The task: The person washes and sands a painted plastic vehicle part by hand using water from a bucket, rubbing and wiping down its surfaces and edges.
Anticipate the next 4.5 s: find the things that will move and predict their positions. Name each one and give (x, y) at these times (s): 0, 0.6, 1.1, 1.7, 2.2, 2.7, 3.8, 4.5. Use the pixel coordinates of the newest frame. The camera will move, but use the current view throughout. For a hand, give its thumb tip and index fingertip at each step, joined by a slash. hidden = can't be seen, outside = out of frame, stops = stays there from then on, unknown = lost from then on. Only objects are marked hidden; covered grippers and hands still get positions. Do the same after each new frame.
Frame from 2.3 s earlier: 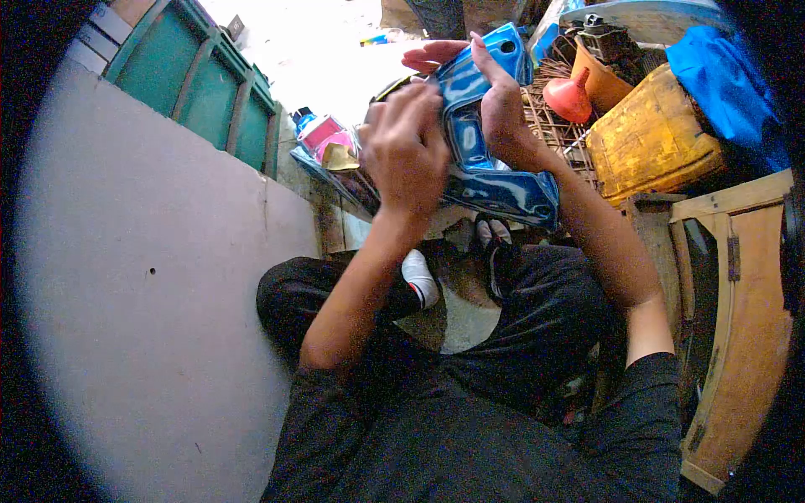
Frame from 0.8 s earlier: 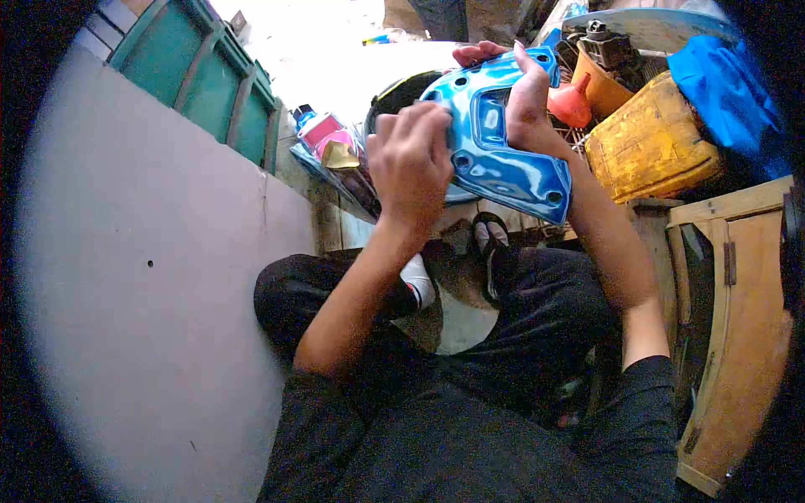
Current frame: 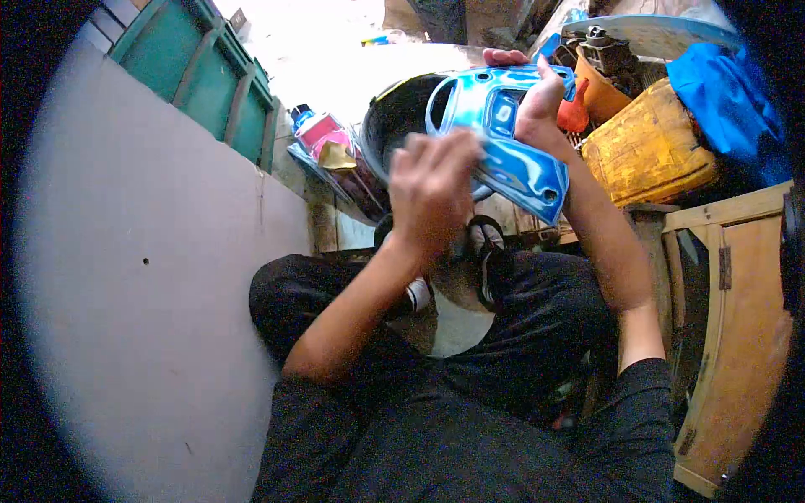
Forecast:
small grey sandpaper piece: (475, 136) (455, 116) (458, 117) (465, 113) (442, 108) (478, 131) (468, 121) (471, 114)
left hand: (470, 157)/(473, 150) (458, 134)/(455, 122) (456, 138)/(461, 128) (469, 140)/(479, 133) (457, 132)/(459, 113) (501, 172)/(483, 127) (471, 141)/(456, 121) (506, 189)/(476, 116)
right hand: (540, 56)/(502, 51) (539, 47)/(506, 42) (524, 46)/(491, 47) (518, 49)/(489, 50) (516, 47)/(484, 48) (512, 43)/(486, 48) (505, 46)/(480, 53) (517, 48)/(492, 49)

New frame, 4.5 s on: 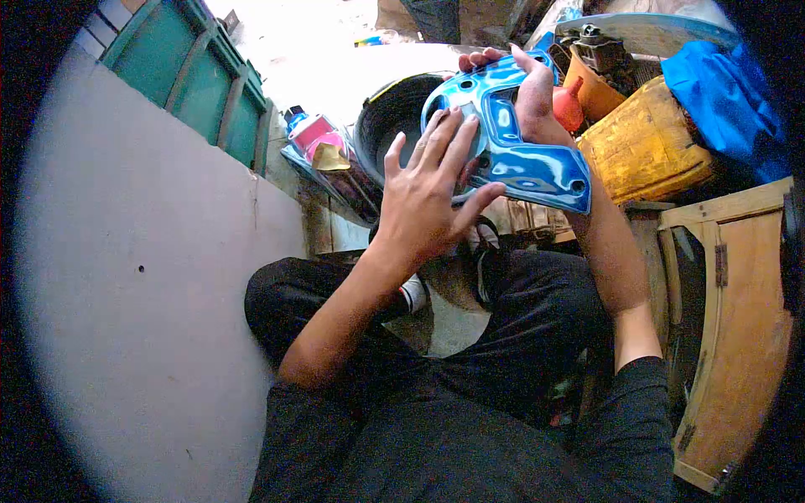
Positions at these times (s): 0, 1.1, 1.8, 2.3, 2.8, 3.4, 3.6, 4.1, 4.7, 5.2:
blue painted plastic vehicle panel: (496, 133) (518, 140) (530, 144) (518, 153) (507, 169) (515, 175) (519, 175) (517, 180) (531, 169) (526, 162)
small grey sandpaper piece: (464, 116) (420, 137) (434, 151) (491, 109) (478, 136) (471, 152) (480, 158) (470, 129) (501, 156) (501, 141)
left hand: (500, 191)/(468, 118) (424, 136)/(418, 136) (438, 158)/(436, 155) (508, 126)/(504, 111) (508, 170)/(491, 135) (517, 191)/(485, 147) (532, 198)/(495, 154) (516, 164)/(480, 125) (532, 222)/(515, 164) (526, 205)/(513, 149)
right hand: (510, 48)/(485, 50) (555, 76)/(530, 74) (572, 82)/(543, 76) (551, 93)/(530, 91) (542, 100)/(516, 108) (539, 98)/(518, 108) (539, 101)/(516, 110) (540, 100)/(503, 104) (566, 93)/(536, 89) (557, 88)/(520, 84)

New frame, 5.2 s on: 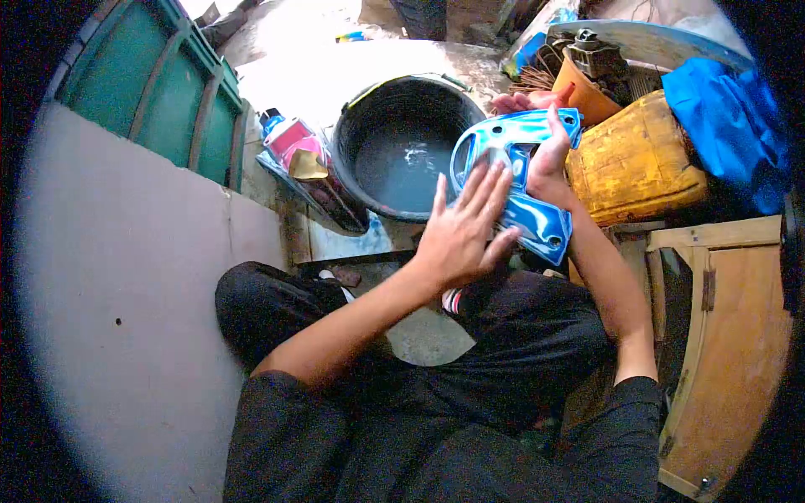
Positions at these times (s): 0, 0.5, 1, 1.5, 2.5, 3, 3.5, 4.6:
blue painted plastic vehicle panel: (516, 181) (506, 182) (510, 189) (501, 193) (502, 188) (505, 189) (501, 191) (506, 185)
small grey sandpaper piece: (492, 162) (465, 136) (478, 170) (456, 151) (448, 142) (445, 144) (450, 151) (459, 159)
left hand: (515, 232)/(505, 172) (501, 195)/(478, 142) (520, 238)/(497, 174) (506, 211)/(473, 157) (506, 204)/(465, 145) (499, 202)/(459, 145) (504, 212)/(459, 152) (503, 216)/(469, 158)
right hand: (554, 102)/(514, 96) (546, 100)/(506, 95) (533, 106)/(496, 103) (528, 106)/(490, 105) (532, 103)/(493, 107) (531, 103)/(491, 107) (530, 101)/(491, 108) (535, 104)/(500, 111)

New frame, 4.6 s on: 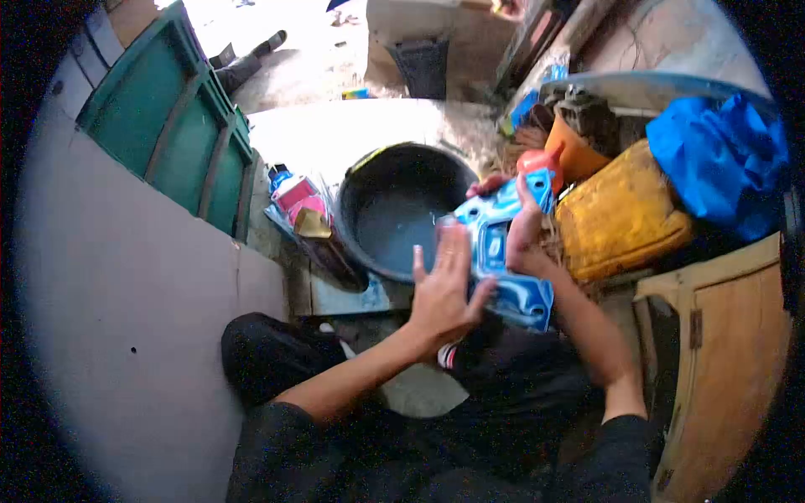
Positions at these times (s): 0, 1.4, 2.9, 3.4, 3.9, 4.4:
small grey sandpaper piece: (449, 229) (446, 225) (457, 237) (454, 235) (484, 237) (478, 224)
left hand: (490, 280)/(459, 227) (484, 275)/(458, 227) (496, 293)/(470, 238) (493, 288)/(471, 232) (498, 311)/(506, 250) (482, 276)/(501, 238)
right hand: (520, 173)/(488, 183) (533, 172)/(500, 174) (518, 182)/(489, 185) (529, 186)/(501, 188) (545, 187)/(519, 184) (521, 167)/(493, 172)

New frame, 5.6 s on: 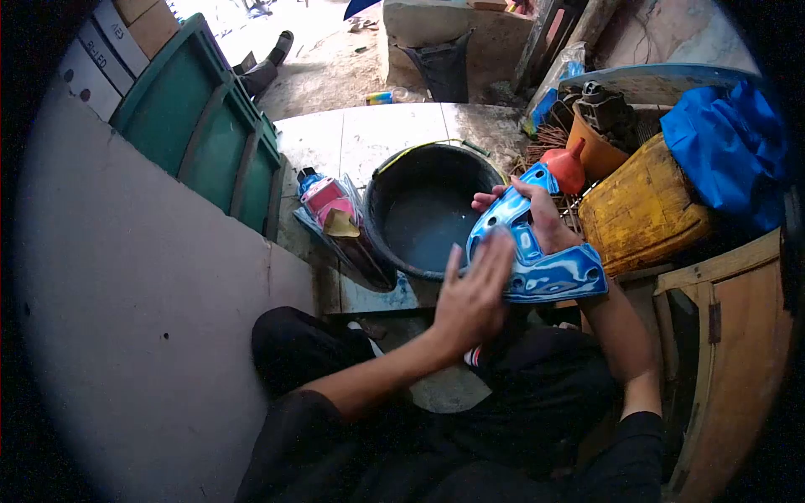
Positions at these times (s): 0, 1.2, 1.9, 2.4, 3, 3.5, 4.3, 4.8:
small grey sandpaper piece: (497, 238) (520, 255) (543, 272) (487, 215) (517, 242) (509, 241) (475, 221) (495, 229)
left hand: (503, 297)/(508, 239) (510, 313)/(529, 264) (519, 321)/(551, 290) (501, 284)/(498, 217) (504, 280)/(522, 247) (504, 284)/(519, 252) (496, 279)/(488, 215) (501, 292)/(506, 231)

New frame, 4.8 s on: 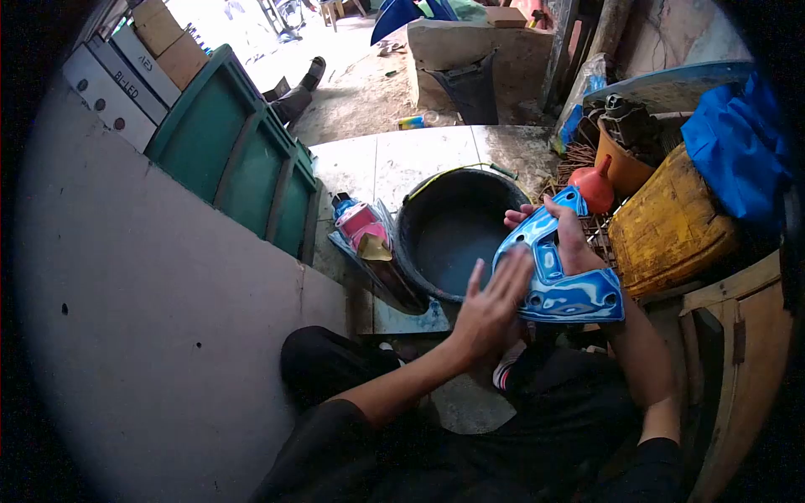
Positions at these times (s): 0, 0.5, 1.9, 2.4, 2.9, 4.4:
small grey sandpaper piece: (517, 254) (533, 267) (528, 267) (497, 243) (510, 271) (497, 261)
left hand: (524, 316)/(527, 256) (527, 324)/(542, 274) (529, 325)/(539, 277) (516, 307)/(514, 244) (533, 340)/(522, 272) (527, 330)/(505, 256)

